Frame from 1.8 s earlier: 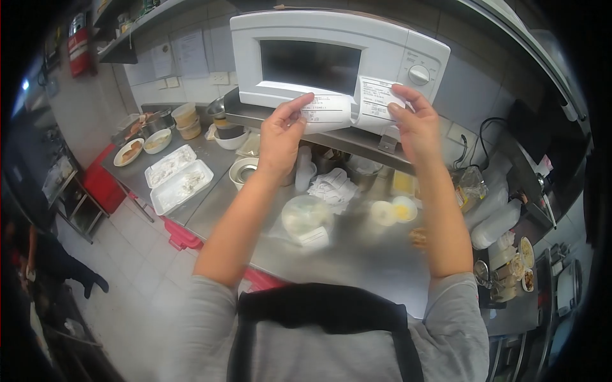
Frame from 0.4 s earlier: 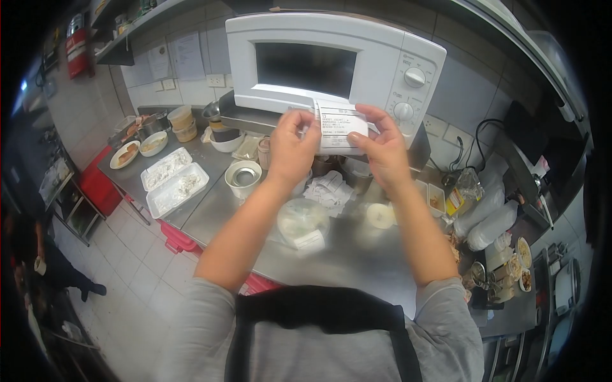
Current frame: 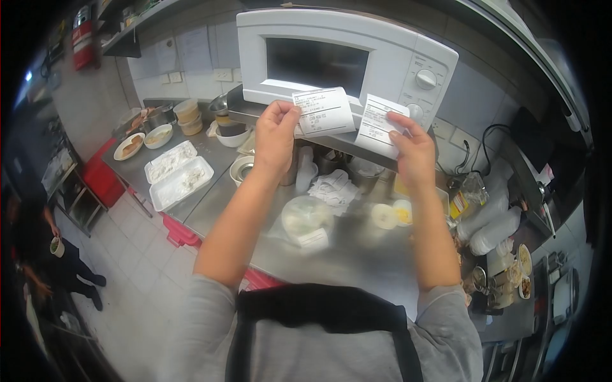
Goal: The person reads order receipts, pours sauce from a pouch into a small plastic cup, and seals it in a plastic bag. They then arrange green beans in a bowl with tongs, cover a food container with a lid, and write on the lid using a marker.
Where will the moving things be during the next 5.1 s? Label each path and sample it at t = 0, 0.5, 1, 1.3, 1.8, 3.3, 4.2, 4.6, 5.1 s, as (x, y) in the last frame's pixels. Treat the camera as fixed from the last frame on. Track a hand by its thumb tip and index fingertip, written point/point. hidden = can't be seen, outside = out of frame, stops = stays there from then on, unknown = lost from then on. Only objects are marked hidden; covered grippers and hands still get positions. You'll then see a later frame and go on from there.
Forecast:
white printed order receipt: (323, 112) (348, 127) (354, 130) (367, 124) (358, 112) outside hidden hidden hidden
white paper bowl of green beans: (57, 247) (57, 247) (57, 247) (57, 247) (57, 247) (57, 247) (233, 201) (222, 223) (481, 287)
metal tongs: hidden hidden hidden hidden hidden hidden hidden (482, 284) (494, 285)
left hand: (297, 109)/(298, 110) (325, 126)/(324, 127) (341, 131)/(345, 124) (346, 124)/(348, 105) (334, 133)/(343, 91) (205, 222)/(202, 221) (203, 202)/(203, 204) (178, 221)/(180, 220) (381, 277)/(378, 277)
right hand: (391, 134)/(390, 116) (373, 125)/(366, 126) (372, 126)/(370, 120) (380, 126)/(397, 101) (380, 125)/(376, 105) outside (468, 281)/(470, 280) (482, 294)/(484, 287) (501, 291)/(503, 282)

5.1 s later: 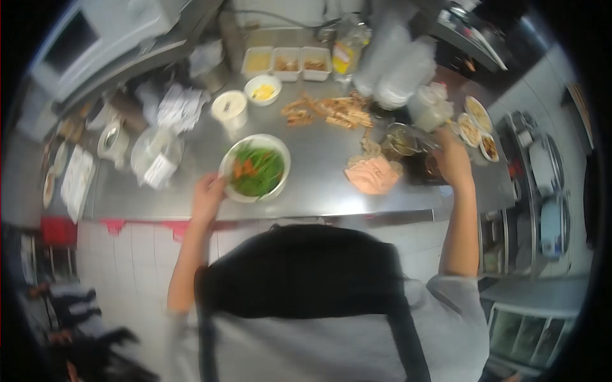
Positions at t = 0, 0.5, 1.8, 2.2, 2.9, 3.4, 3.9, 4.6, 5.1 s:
white paper bowl of green beans: (255, 168) (293, 162) (290, 159) (290, 158) (290, 159) (291, 158) (292, 157) (289, 159) (279, 157)
metal tongs: (421, 144) (321, 151) (306, 147) (320, 151) (323, 140) (304, 136) (405, 123) (398, 142) (398, 142)
peach wiping cloth: (372, 175) (372, 175) (372, 175) (372, 175) (372, 175) (372, 175) (372, 175) (369, 174) (353, 160)
left hand: (222, 179)/(225, 179) (271, 173)/(270, 178) (270, 177)/(268, 177) (272, 176)/(268, 177) (271, 176)/(268, 178) (271, 175)/(266, 179) (262, 187)/(262, 185) (266, 162)/(257, 159) (251, 161)/(248, 151)
right hand: (435, 152)/(434, 138) (336, 161)/(340, 152) (319, 146)/(324, 134) (333, 146)/(334, 137) (331, 144)/(335, 136) (314, 137)/(320, 134) (411, 135)/(416, 127) (380, 169)/(380, 164) (380, 126)/(380, 124)

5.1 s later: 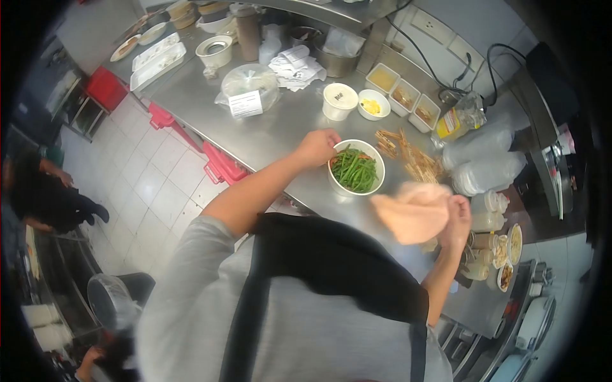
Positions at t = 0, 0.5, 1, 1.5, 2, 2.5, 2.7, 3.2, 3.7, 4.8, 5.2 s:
white paper bowl of green beans: (356, 168) (343, 172) (343, 173) (348, 167) (346, 174) (346, 174) (348, 174) (346, 180) (347, 181) (350, 186) (351, 159)
peach wiping cloth: (413, 213) (408, 209) (363, 162) (383, 176) (374, 184) (371, 191) (372, 194) (370, 198) (366, 204) (366, 210) (378, 214)
left hand: (334, 154)/(336, 145) (324, 152)/(327, 145) (336, 144)/(340, 141) (326, 149)/(327, 144) (350, 148)/(354, 144) (343, 146)/(349, 144) (339, 146)/(342, 143) (356, 156)/(360, 153) (362, 158)/(365, 157) (363, 162)/(367, 160) (330, 138)/(326, 142)
right hand: (451, 201)/(452, 199) (438, 198)/(436, 194) (355, 155)/(351, 150) (379, 166)/(375, 163) (370, 163)/(364, 160) (377, 174)/(372, 170) (377, 182)/(374, 180) (373, 184)/(375, 180) (380, 178)/(378, 172) (379, 182)/(376, 179) (398, 204)/(396, 197)

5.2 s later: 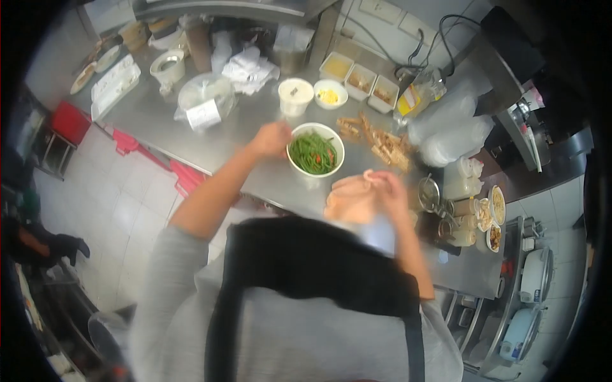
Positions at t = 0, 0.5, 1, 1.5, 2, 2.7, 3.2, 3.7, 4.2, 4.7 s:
translucent round plastic lid: hidden hidden hidden hidden hidden hidden hidden (263, 41) (253, 148) (214, 162)
left hand: (290, 134)/(288, 138) (263, 156)/(258, 146) (257, 155)/(250, 145) (257, 156)/(250, 145) (255, 153)/(248, 142) (253, 154)/(246, 143) (254, 153)/(247, 141) (221, 93)/(255, 54) (226, 139)/(222, 121) (182, 161)/(177, 150)
right hand: (369, 186)/(366, 180) (389, 189)/(383, 158) unknown

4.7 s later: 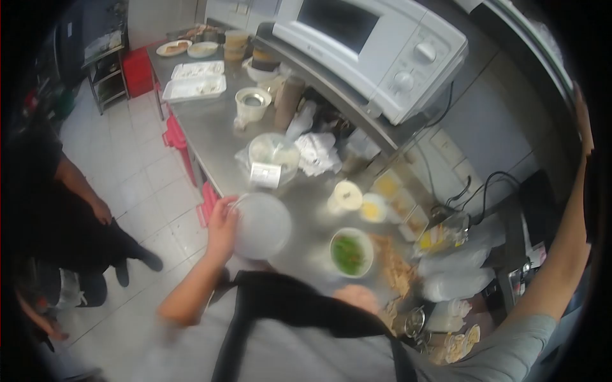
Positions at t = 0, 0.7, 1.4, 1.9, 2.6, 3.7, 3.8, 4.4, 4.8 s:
white paper bowl of green beans: (351, 252) (351, 252) (352, 258) (330, 262) (324, 252) stops
translucent round plastic lid: (260, 225) (352, 252) (354, 253) (332, 258) (327, 252) stops
left hand: (236, 211)/(237, 198) (348, 230)/(353, 225) (358, 249)/(366, 230) (341, 270)/(347, 234) (244, 293)/(254, 284) (437, 378)/(430, 379) (439, 366)/(430, 367) (430, 351)/(427, 353) (435, 352)/(427, 352)

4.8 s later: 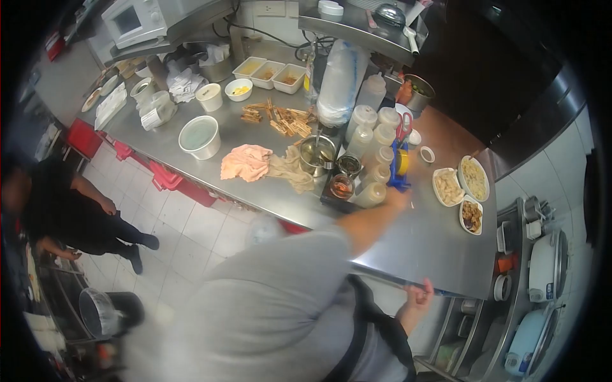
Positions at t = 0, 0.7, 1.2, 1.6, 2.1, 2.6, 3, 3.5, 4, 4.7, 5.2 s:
white paper bowl of green beans: (200, 138) (200, 138) (200, 138) (200, 138) (200, 138) (200, 138) (200, 138) (177, 145) (171, 219) (188, 140) (188, 140)
translucent round plastic lid: (198, 133) (198, 133) (198, 133) (198, 133) (198, 133) (198, 133) (198, 133) (172, 145) (165, 220) (180, 139) (180, 139)
strip of clear tape: (405, 285) (424, 277) (400, 284) (342, 236) (271, 175) (222, 133) hidden hidden hidden hidden hidden
strip of clear tape: hidden hidden (396, 186) (419, 210) (204, 140) (175, 139) hidden hidden hidden hidden hidden
left hand: (408, 191)/(398, 195) (410, 188)/(401, 191) (405, 189)/(398, 191) (419, 205)/(415, 199) (205, 128)/(191, 116) (175, 139)/(168, 133) (165, 137)/(159, 132) (154, 146)/(158, 143) (150, 229)/(164, 224) (164, 320)/(172, 317) outside
right hand: (410, 285)/(424, 278) (430, 276)/(445, 265) (403, 283)/(414, 275) (369, 289)/(372, 281) (284, 204)/(287, 208) (220, 132)/(227, 131) (231, 130)/(237, 128) (183, 137)/(186, 138) (172, 204)/(169, 209) (191, 126)/(195, 121) (197, 163)/(199, 150)

